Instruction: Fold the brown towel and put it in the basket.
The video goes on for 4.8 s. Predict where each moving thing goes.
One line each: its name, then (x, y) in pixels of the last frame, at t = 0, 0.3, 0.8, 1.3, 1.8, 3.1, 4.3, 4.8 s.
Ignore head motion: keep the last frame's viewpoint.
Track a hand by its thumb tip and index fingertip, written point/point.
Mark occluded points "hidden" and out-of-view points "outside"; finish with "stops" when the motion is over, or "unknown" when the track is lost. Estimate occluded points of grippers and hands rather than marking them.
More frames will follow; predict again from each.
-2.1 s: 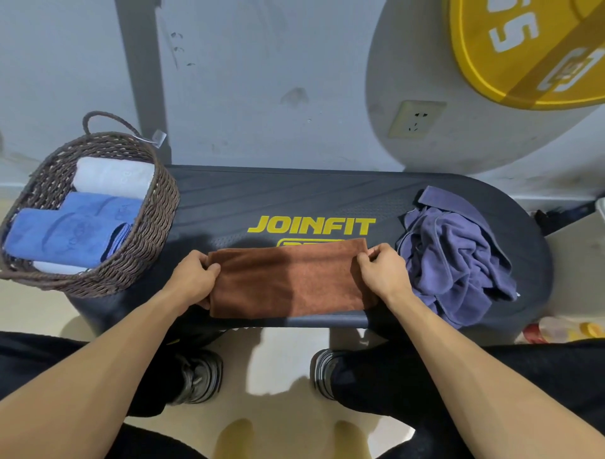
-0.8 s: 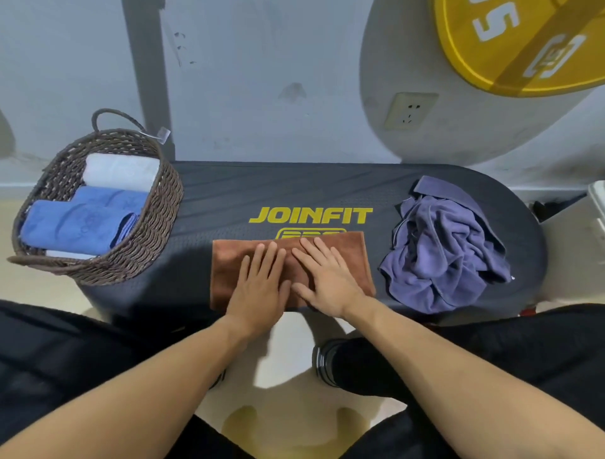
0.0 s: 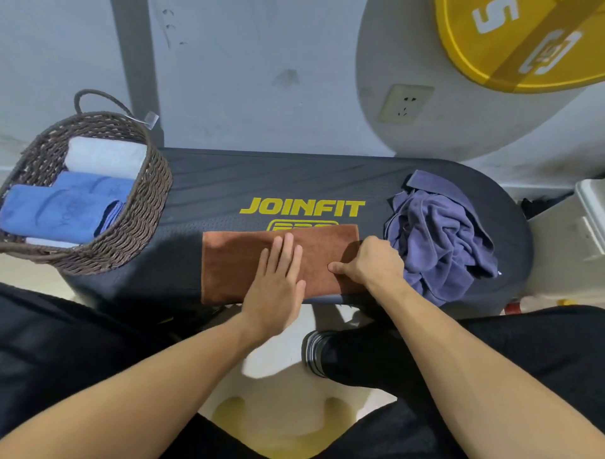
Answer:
brown towel: (284, 265) (281, 263) (286, 265) (250, 271) (236, 266) (247, 260) (299, 253) (303, 248)
left hand: (301, 285)/(295, 250) (307, 293)/(303, 261) (284, 249)/(285, 242) (250, 241)/(254, 248) (211, 262)/(214, 261) (231, 259)/(220, 255) (273, 238)/(274, 226) (292, 271)/(291, 265)
right hand: (327, 266)/(364, 255) (331, 264)/(353, 261) (318, 248)/(331, 240) (242, 260)/(247, 253) (244, 287)/(244, 261) (253, 257)/(257, 228) (322, 235)/(320, 220) (312, 237)/(308, 233)

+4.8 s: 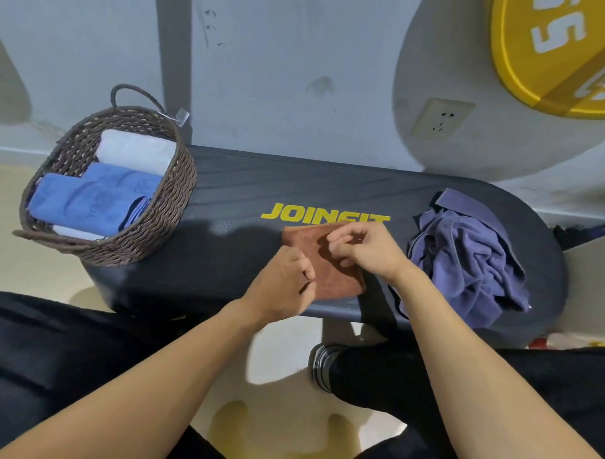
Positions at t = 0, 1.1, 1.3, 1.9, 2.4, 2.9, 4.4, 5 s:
brown towel: (323, 261) (318, 270) (318, 270) (312, 269) (313, 271) (325, 252) (153, 184) (142, 185)
left hand: (310, 284)/(310, 277) (299, 271)/(290, 261) (295, 260)/(287, 258) (296, 254)/(282, 256) (300, 272)/(286, 260) (329, 254)/(319, 227) (92, 160)/(102, 148) (113, 185)/(109, 170)
right hand: (333, 251)/(330, 246) (332, 268)/(340, 263) (334, 259)/(344, 259) (331, 245)/(347, 254) (332, 244)/(353, 255) (325, 264)/(331, 197) (121, 168)/(139, 176) (112, 191)/(118, 173)

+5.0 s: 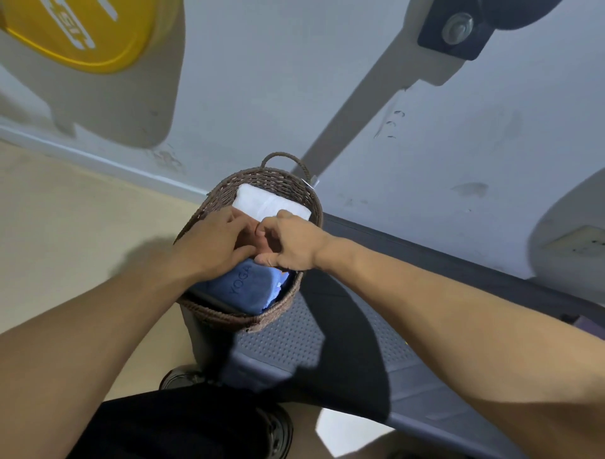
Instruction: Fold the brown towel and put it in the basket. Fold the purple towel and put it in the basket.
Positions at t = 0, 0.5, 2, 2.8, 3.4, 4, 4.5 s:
brown towel: (253, 238) (240, 233) stops
purple towel: outside outside outside (451, 356) (448, 351) (448, 346) (481, 385)
second purple towel: hidden hidden outside (604, 408) stops
left hand: (253, 250)/(248, 232) (323, 244)/(327, 245) (571, 302)/(551, 305) (378, 327)/(381, 325) (402, 368)/(412, 336) (407, 354)/(408, 347) (455, 408)/(446, 397)
right hand: (257, 259)/(260, 237) (401, 286)/(395, 283) outside (458, 369)/(452, 361) (468, 410)/(459, 396) (455, 356)/(461, 363) (507, 359)/(537, 370)

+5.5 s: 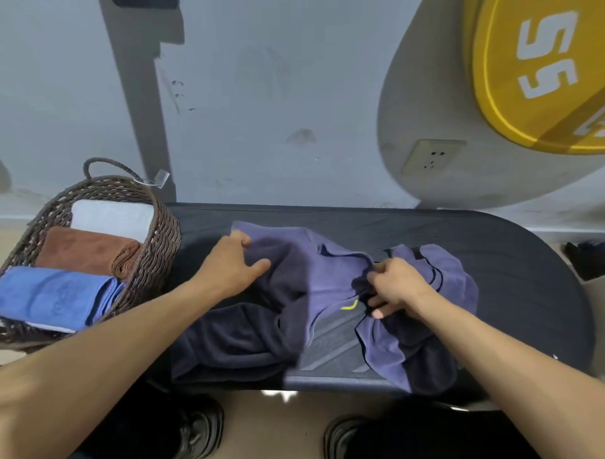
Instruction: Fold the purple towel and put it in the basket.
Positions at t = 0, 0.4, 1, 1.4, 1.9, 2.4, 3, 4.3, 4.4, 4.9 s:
purple towel: (279, 298) (282, 296) (279, 292) (276, 297) (293, 304) (301, 331) (305, 327) (314, 301) (313, 303) (312, 308)
left hand: (268, 262)/(251, 243) (269, 273)/(260, 254) (255, 304)/(239, 302) (229, 343)/(233, 308) (261, 386)/(254, 364) (293, 437)/(287, 397) (283, 420)/(297, 394) (264, 337)/(239, 346) (270, 365)/(248, 370) (242, 334)/(230, 336)
right hand: (370, 274)/(371, 283) (360, 250)/(366, 256) (302, 283)/(311, 285) (287, 342)/(277, 322) (371, 338)/(364, 335) (316, 401)/(328, 390) (315, 386)/(305, 361) (373, 318)/(387, 308) (371, 347)/(393, 341) (407, 368)/(408, 351)

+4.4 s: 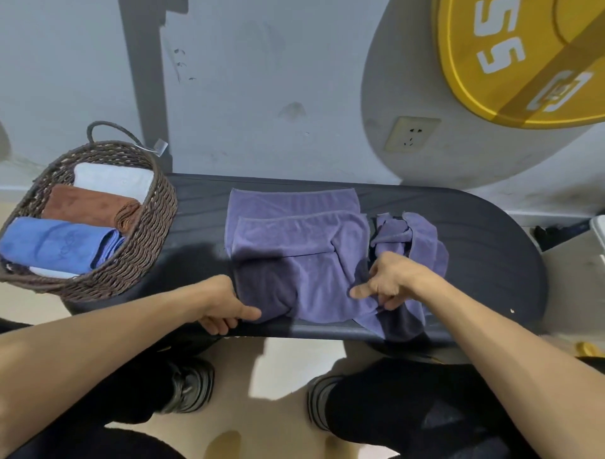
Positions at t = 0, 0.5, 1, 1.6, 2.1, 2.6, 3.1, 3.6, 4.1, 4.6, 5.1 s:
purple towel: (299, 257) (297, 257) (284, 273) (270, 265) (269, 271) (253, 261) (233, 267) (241, 253) (253, 257) (258, 255) (259, 253)
left hand: (259, 313)/(238, 318) (234, 282)/(223, 284) (225, 326)/(217, 328) (218, 309)/(210, 314) (210, 314)/(201, 323) (198, 317)/(187, 328) (167, 310)/(151, 308) (199, 294)/(190, 271) (229, 319)/(225, 294) (242, 287)/(228, 277) (240, 288)/(234, 263)
right hand: (350, 296)/(370, 294) (380, 309)/(381, 296) (282, 239)/(286, 236) (230, 198)/(238, 195) (238, 207)/(243, 201) (223, 197)/(225, 192) (204, 189)/(212, 186) (303, 218)/(303, 212) (322, 326)/(330, 317) (320, 274)/(327, 279) (304, 223)/(314, 222)

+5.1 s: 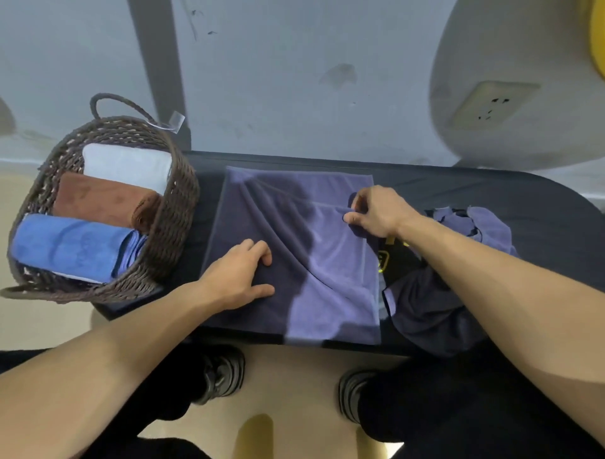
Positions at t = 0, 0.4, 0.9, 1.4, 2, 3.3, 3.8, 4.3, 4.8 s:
purple towel: (295, 254) (293, 250) (294, 251) (295, 250) (289, 253) (290, 242) (293, 238) stops
left hand: (274, 291)/(267, 264) (276, 285)/(266, 264) (303, 185)/(297, 180) (297, 170)/(289, 170) (265, 181)/(242, 172) (232, 153)/(228, 153) (246, 268)/(244, 250) (267, 322)/(263, 301) (250, 322)/(258, 303)
right hand: (346, 216)/(358, 217) (365, 183)/(371, 179) (366, 182)/(367, 182) (363, 175)/(375, 176) (361, 175)/(372, 173) (371, 163)/(378, 168) (305, 258)/(320, 250) (341, 322)/(371, 311) (326, 332)/(327, 291)

